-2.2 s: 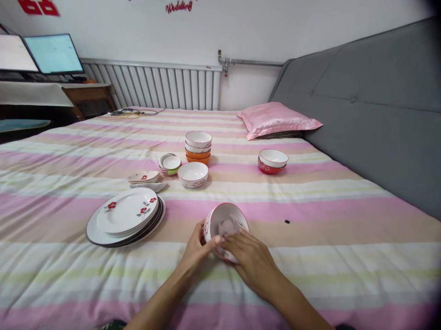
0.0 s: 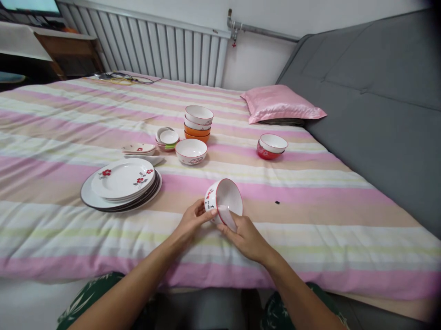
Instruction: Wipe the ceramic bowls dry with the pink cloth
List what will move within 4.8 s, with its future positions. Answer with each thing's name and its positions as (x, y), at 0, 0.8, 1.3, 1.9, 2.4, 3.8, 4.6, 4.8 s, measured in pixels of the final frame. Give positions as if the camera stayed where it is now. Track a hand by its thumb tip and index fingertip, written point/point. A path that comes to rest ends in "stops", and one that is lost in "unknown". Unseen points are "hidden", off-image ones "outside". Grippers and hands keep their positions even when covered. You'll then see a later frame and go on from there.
white ceramic bowl with red rim and base: (224, 204) (227, 203) (224, 205) (226, 209) (227, 221) (229, 215) stops
pale pink cloth: (228, 217) (233, 211) (221, 216) (272, 186) (222, 219) (219, 215) (240, 197) (243, 198)
left hand: (218, 210)/(219, 200) (224, 224)/(221, 200) (223, 217)/(218, 199) (226, 222)/(216, 198) (221, 231)/(219, 219) (221, 225)/(223, 213) (228, 237)/(222, 201) (227, 237)/(223, 201)
right hand: (219, 223)/(214, 219) (223, 215)/(220, 217) (216, 233)/(209, 216) (268, 193)/(262, 182) (208, 244)/(209, 218) (206, 243)/(204, 227) (245, 195)/(237, 188) (248, 190)/(239, 187)

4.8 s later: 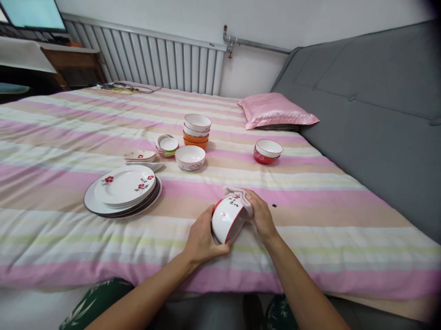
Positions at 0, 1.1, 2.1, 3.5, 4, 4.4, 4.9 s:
white ceramic bowl with red rim and base: (228, 219) (220, 230) (221, 230) (222, 223) stops
pale pink cloth: (241, 202) (236, 218) (238, 216) (238, 221) (245, 213) (248, 214) (241, 218)
left hand: (227, 241)/(221, 206) (219, 239)/(223, 209) (218, 240)/(223, 209) (220, 240)/(219, 202) (212, 236)/(216, 205) (215, 239)/(215, 205) (217, 240)/(219, 205)
right hand: (246, 194)/(237, 191) (226, 233)/(235, 206) (232, 221)/(225, 210) (240, 221)/(228, 207) (242, 218)/(234, 199) (244, 217)/(238, 199) (241, 215)/(231, 203)

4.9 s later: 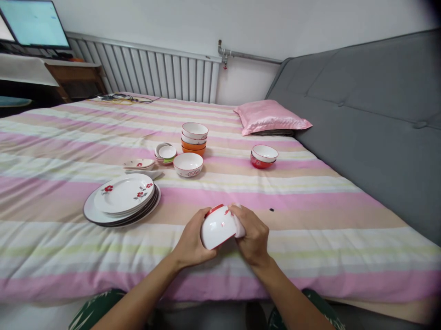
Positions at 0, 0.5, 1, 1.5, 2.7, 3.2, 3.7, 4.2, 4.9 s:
pale pink cloth: (238, 224) (245, 218) (236, 226) (246, 216) (249, 218) (245, 220) (249, 214) (244, 217) (237, 229)
right hand: (239, 221)/(228, 209) (242, 225)/(233, 204) (237, 221)/(228, 211) (244, 221)/(236, 203) (245, 217)/(240, 203) (243, 216)/(235, 204) (244, 214)/(239, 201) (239, 217)/(232, 204) (238, 224)/(230, 215)

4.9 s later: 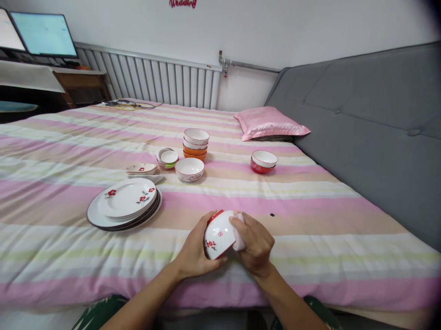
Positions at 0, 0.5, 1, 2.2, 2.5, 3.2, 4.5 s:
white ceramic bowl with red rim and base: (221, 235) (222, 232) (226, 232) (221, 223) (223, 230) (224, 231) (217, 223)
pale pink cloth: (238, 234) (245, 224) (249, 227) (258, 215) (232, 220) (233, 211) (224, 221)
left hand: (221, 257)/(218, 213) (214, 254)/(219, 214) (220, 258)/(219, 215) (211, 240)/(212, 212) (217, 241)/(226, 219) (218, 241)/(228, 221) (218, 237)/(212, 212)
right hand: (239, 228)/(231, 219) (241, 226)/(235, 211) (243, 223)/(239, 211) (257, 207)/(262, 201) (238, 227)/(234, 211) (236, 212)/(230, 204) (223, 233)/(222, 210)

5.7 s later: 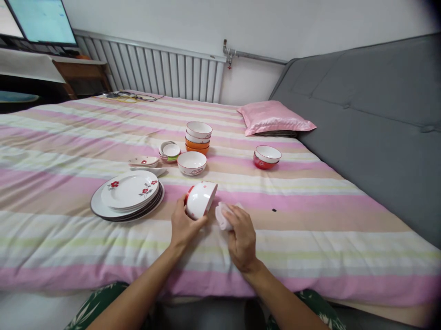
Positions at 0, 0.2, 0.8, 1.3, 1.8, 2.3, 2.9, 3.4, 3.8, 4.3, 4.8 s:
white ceramic bowl with red rim and base: (201, 201) (198, 201) (223, 220) (222, 221) (222, 220) (216, 213) (224, 217) (229, 223) (238, 220) (230, 225) (228, 231)
pale pink cloth: (224, 215) (249, 202) (258, 205) (254, 202) (265, 208) (256, 207) (250, 212) (256, 223) (267, 224) (259, 224) (244, 205)
left hand: (205, 213)/(191, 194) (198, 209)/(189, 196) (213, 226)/(213, 205) (213, 227)/(211, 206) (213, 226)/(210, 206) (214, 231)/(202, 203) (224, 237)/(222, 215) (220, 236)/(235, 234) (220, 229)/(214, 200) (227, 249)/(230, 231) (228, 259)/(226, 241)
right hand: (232, 225)/(223, 210) (249, 209)/(252, 194) (277, 195)/(266, 185) (254, 209)/(259, 185) (296, 194)/(263, 187) (256, 201)/(257, 199) (268, 196)/(245, 194) (246, 203)/(240, 209) (261, 197)/(246, 205) (253, 202)/(240, 207) (252, 211)/(244, 199)

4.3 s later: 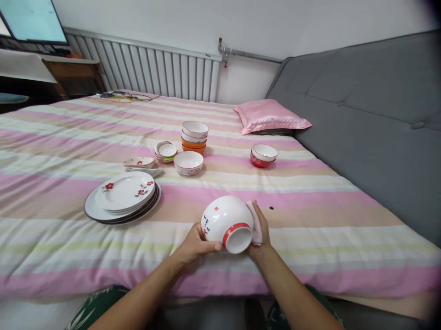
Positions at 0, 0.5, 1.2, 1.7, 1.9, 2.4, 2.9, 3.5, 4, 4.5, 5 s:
white ceramic bowl with red rim and base: (227, 225) (225, 230) (225, 229) (223, 229) (225, 228) (229, 224) (240, 219) (236, 221) (232, 224) (230, 223) (231, 219)
pale pink cloth: (256, 223) (241, 205) (238, 219) (230, 212) (228, 212) (237, 202) (251, 198) (225, 220) (238, 203) (237, 208) (222, 212)
left hand: (224, 249)/(227, 231) (226, 259)/(223, 240) (229, 254)/(228, 238) (232, 243)/(225, 230) unknown
right hand: (250, 200)/(237, 206) (249, 209)/(241, 198) (225, 239)/(228, 204) (207, 247)/(211, 213) (204, 244)/(205, 218) (223, 224)/(221, 204) (248, 205)/(246, 189) (224, 246)/(215, 216) (239, 210)/(232, 196) (232, 218)/(227, 200) (210, 236)/(205, 222)

